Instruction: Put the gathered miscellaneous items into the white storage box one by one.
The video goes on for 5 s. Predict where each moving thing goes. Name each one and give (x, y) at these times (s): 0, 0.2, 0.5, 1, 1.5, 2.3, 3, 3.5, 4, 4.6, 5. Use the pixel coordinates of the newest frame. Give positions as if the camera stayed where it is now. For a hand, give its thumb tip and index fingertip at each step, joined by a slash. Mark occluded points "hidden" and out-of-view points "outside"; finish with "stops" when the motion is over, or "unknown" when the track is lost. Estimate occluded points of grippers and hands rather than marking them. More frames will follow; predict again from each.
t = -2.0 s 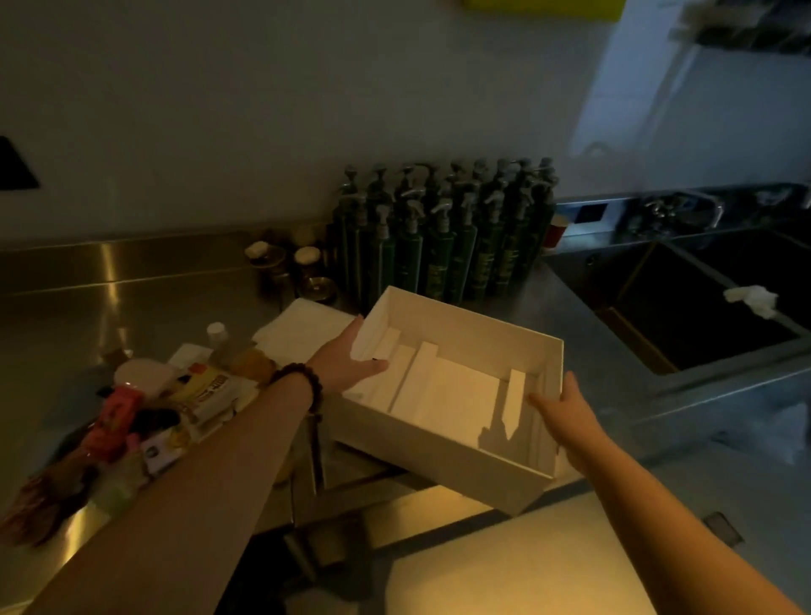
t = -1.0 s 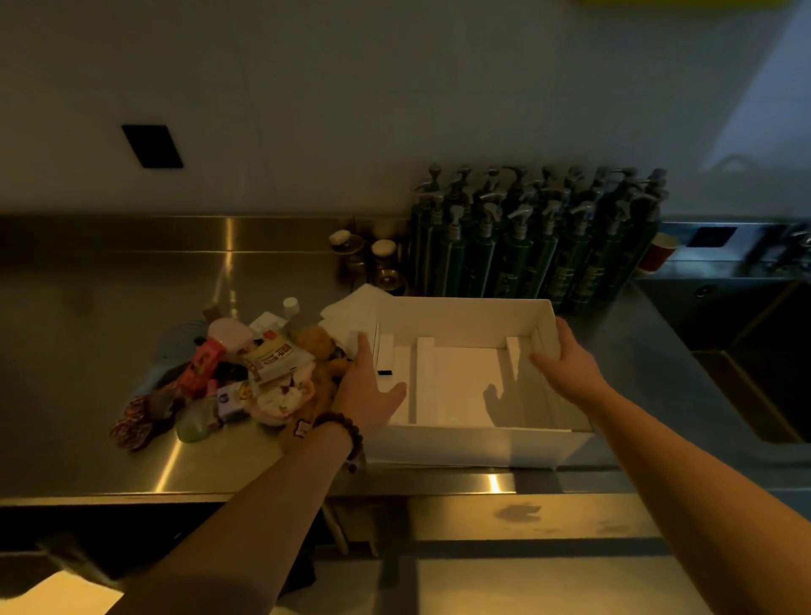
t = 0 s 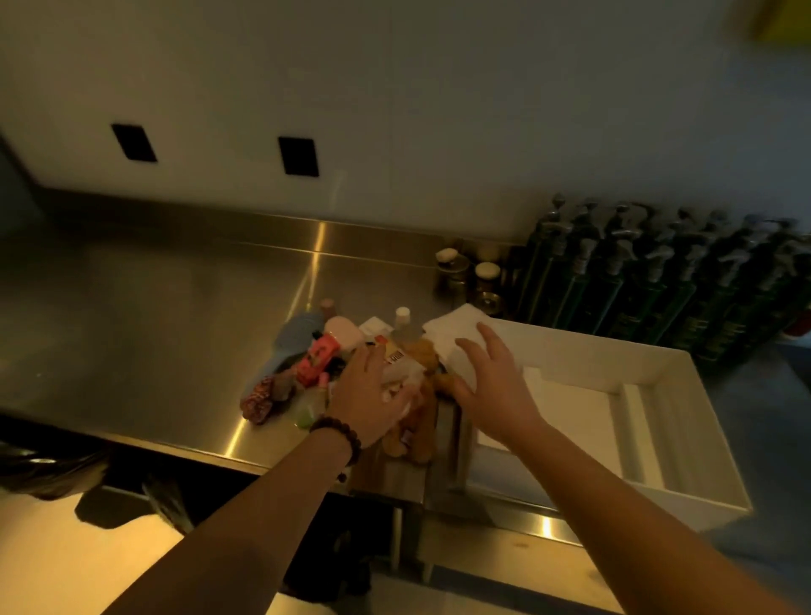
blue hairbrush: (294, 337) (294, 337) (294, 337) (295, 333) (286, 332) (483, 296) (529, 278) (580, 275) (570, 281) (589, 317) (597, 390)
yellow and clear packet: (397, 363) (397, 363) (374, 352) (378, 342) (372, 342) (574, 384) (563, 398) (567, 402) stops
red patterned scrunchie: (261, 401) (261, 401) hidden hidden hidden hidden (474, 370) (526, 373) (622, 398) (618, 419) (618, 419)
left hand: (413, 379)/(384, 340) (363, 372)/(338, 333) (318, 366)/(307, 345) (302, 368)/(288, 345) (272, 370)/(260, 349) (449, 342)/(451, 309) (505, 325)/(507, 292) (563, 327)/(558, 290) (542, 315)/(544, 294) (540, 332)/(554, 309) (569, 373)/(582, 372)
right hand: (447, 371)/(457, 335) (370, 363)/(390, 323) (345, 363)/(376, 331) (367, 354)/(388, 315) (367, 359)/(383, 313) (571, 404)/(578, 350) (550, 429)/(557, 376) (531, 353)/(533, 325) (636, 382)/(633, 360) (645, 355)/(662, 332) (624, 406)/(619, 354)

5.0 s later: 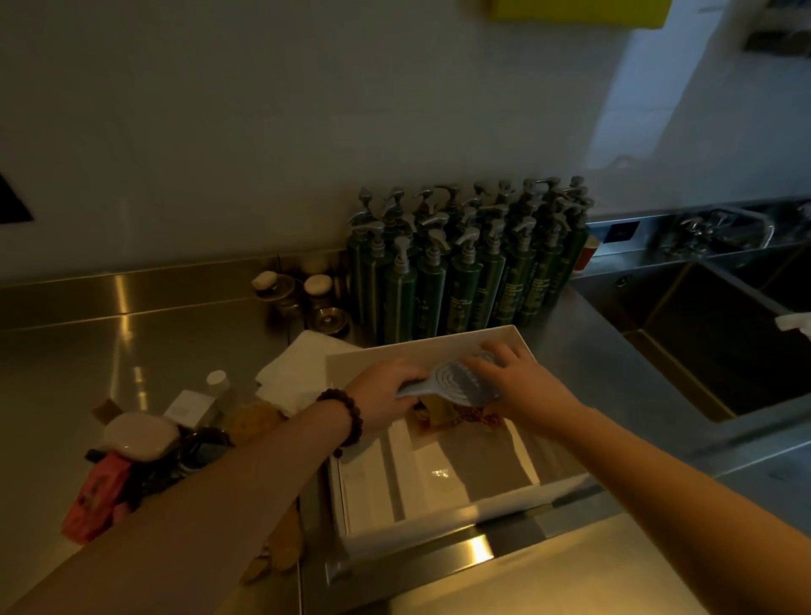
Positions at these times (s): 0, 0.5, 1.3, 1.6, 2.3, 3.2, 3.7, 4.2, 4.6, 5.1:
cream and pink scrunchie: (238, 490) (238, 490) (238, 490) (238, 490) (240, 498) (263, 419) (377, 377) (451, 442) (451, 467) (445, 468)
purple and white tissue pack: (164, 518) (164, 518) (164, 518) (164, 518) (180, 509) (184, 503) (208, 422) (351, 376) (403, 382) (442, 396)
left hand: (422, 391)/(434, 383) (435, 417)/(432, 367) (407, 381)/(392, 322) (258, 389)/(233, 335) (197, 520)/(181, 469) (181, 520)/(170, 486) (211, 434)/(198, 398) (353, 386)/(344, 353) (404, 395)/(398, 363) (445, 414)/(444, 376)
right hand: (481, 400)/(463, 349) (479, 409)/(478, 351) (412, 381)/(425, 321) (287, 386)/(295, 330) (247, 472)/(256, 444) (275, 389)/(287, 375) (387, 355)/(396, 340) (455, 417)/(454, 401) (457, 452)/(443, 442) (454, 389)/(446, 374)

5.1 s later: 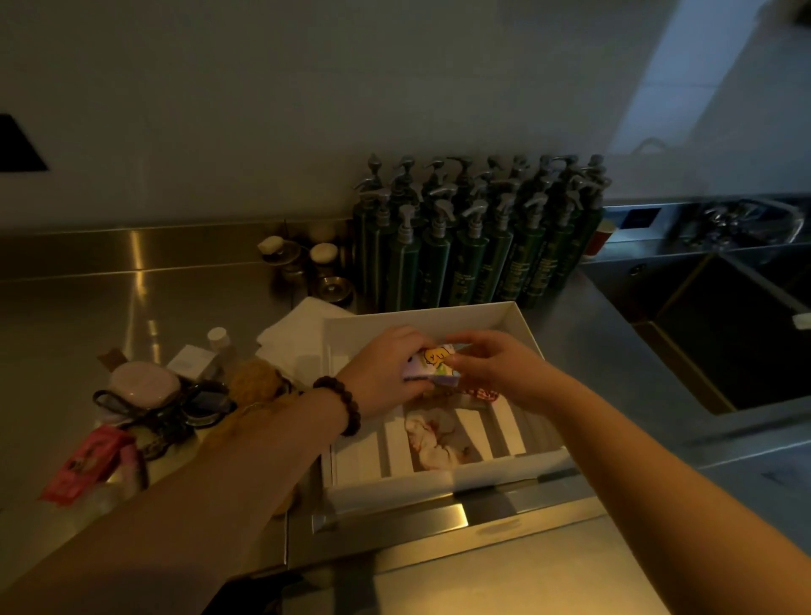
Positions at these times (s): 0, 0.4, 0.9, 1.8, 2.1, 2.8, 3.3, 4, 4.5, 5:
purple and white tissue pack: (435, 364) (488, 418) (484, 443) (480, 435) (480, 435) (480, 435) (480, 435) (480, 435) hidden hidden
brown teddy bear: (253, 418) (253, 418) (253, 418) (241, 447) (251, 433) (214, 437) (175, 434) (421, 365) (454, 432) (429, 421)
bright pink packet: (87, 465) (87, 465) (87, 465) (87, 465) (88, 460) (105, 453) (84, 449) (291, 300) (371, 326) (404, 344)
translucent pale green container: hidden hidden hidden hidden (83, 524) (85, 503) (59, 492) (272, 342) (357, 365) (381, 379)
left hand: (436, 382)/(438, 345) (387, 385)/(390, 357) (386, 383)/(391, 358) (185, 405)/(178, 356) (98, 473)/(96, 425) (125, 510)/(96, 442) (100, 491)/(70, 436) (311, 355)/(283, 276) (382, 379)/(369, 301) (410, 397)/(409, 330)
right hand: (447, 359)/(441, 344) (484, 393)/(465, 387) (478, 421)/(470, 421) (215, 406)/(218, 389) (241, 413)/(250, 418) (224, 430)/(240, 408) (205, 421)/(214, 404) (453, 364)/(441, 334) (478, 444)/(458, 440) (392, 336)/(384, 331)

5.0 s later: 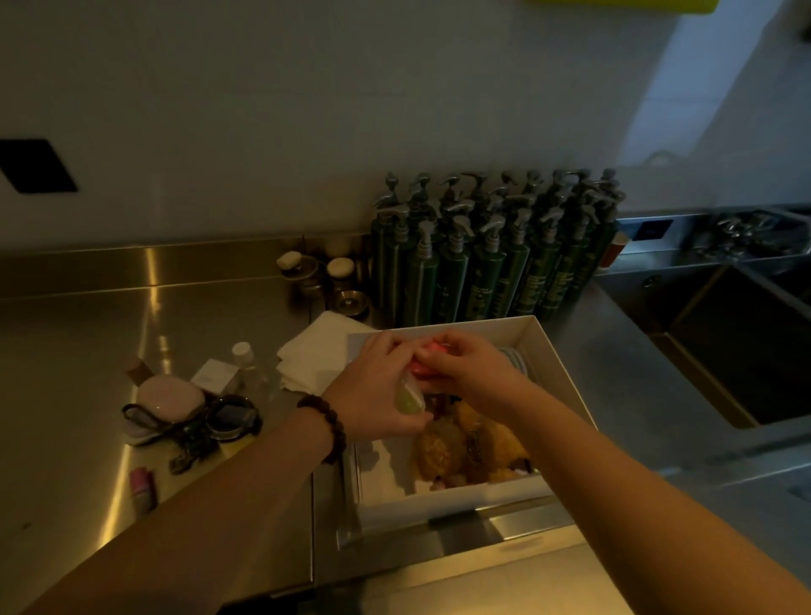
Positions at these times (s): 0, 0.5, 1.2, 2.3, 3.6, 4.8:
bright pink packet: (428, 359) (408, 364) (382, 428) (384, 426) (384, 410) (387, 416)
translucent pale green container: (409, 394) (350, 369) (313, 389) (304, 402) (320, 399) (364, 394)
left hand: (436, 412)/(433, 345) (372, 379)/(364, 320) (335, 397)/(329, 348) (331, 409)/(326, 361) (344, 407)/(338, 354) (376, 426)/(338, 350)
right hand: (417, 351)/(408, 346) (410, 359)/(421, 354) (379, 439)/(377, 417) (388, 442)/(388, 416) (394, 430)/(385, 405) (369, 389)/(376, 389)

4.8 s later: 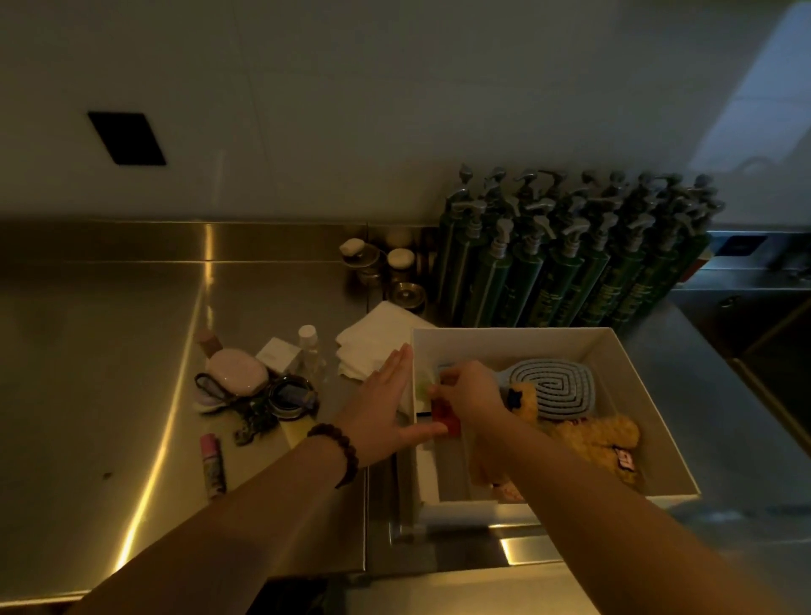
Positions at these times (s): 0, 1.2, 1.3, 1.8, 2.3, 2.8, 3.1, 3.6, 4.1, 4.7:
slim pink tube: (213, 464) (173, 457) (181, 448) (274, 375) (438, 347) (497, 348) (519, 358) (450, 439) (443, 468) hidden
yellow comb with brown handle: (295, 429) (298, 425) (296, 418) (385, 370) (533, 362) (554, 366) stops
small clear bottle with white cap: (310, 355) (310, 355) (310, 355) (310, 355) (310, 355) (310, 355) (310, 355) (310, 355) (310, 355) (296, 367)
left hand: (445, 427)/(406, 344) (219, 437)/(204, 464) (227, 438)/(209, 461) (308, 358)/(299, 383) (429, 349)/(418, 354) (473, 352)/(466, 346) (485, 375)/(474, 343) (451, 425)/(418, 346) (424, 417)/(394, 357) (204, 360)/(175, 327)
right hand: (429, 386)/(434, 387) (303, 445)/(309, 439) (306, 434)/(308, 435) (419, 342)/(411, 346) (592, 354)/(581, 354) (535, 329)/(526, 323) (478, 344)/(480, 341) (438, 423)/(445, 423) (412, 341)/(407, 357) (297, 359)/(298, 336)

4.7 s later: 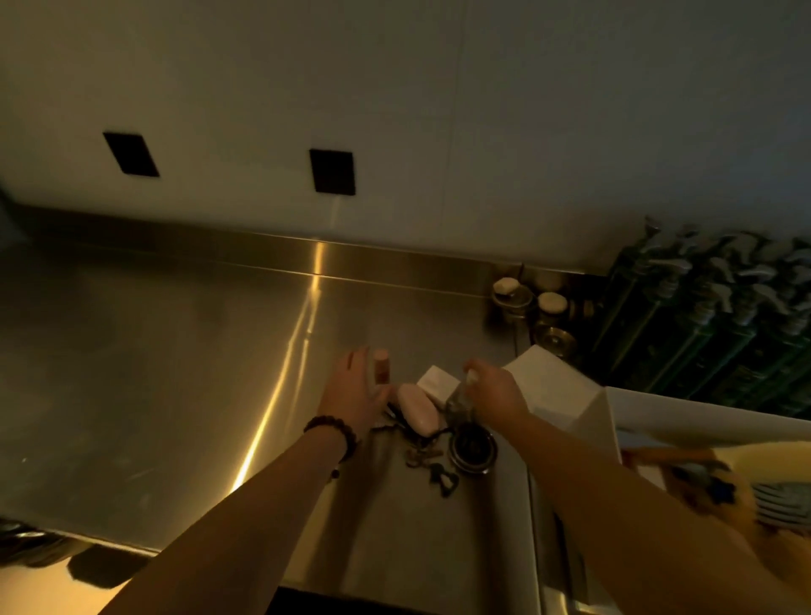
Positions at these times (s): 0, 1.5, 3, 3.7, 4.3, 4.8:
small clear bottle with white cap: (461, 399) (636, 540) stops
brownish pink lip gloss tube: (381, 366) (666, 419) hidden hidden (623, 513) (623, 513)
pale pink oval case: (417, 408) (417, 408) (421, 409) (420, 405) (566, 366) (603, 397)
small white cube: (437, 384) (437, 384) (437, 384) (436, 381) (680, 411) (671, 478)
left hand: (389, 380)/(366, 343) (693, 410)/(688, 390) (446, 433)/(423, 382) (436, 419)/(414, 377) (608, 400)/(571, 330) (654, 442)/(621, 357)
right hand: (464, 393)/(463, 369) (678, 439)/(665, 426) (480, 415)/(482, 406) (434, 389)/(448, 373) (688, 419)/(677, 374) (673, 502)/(649, 451)

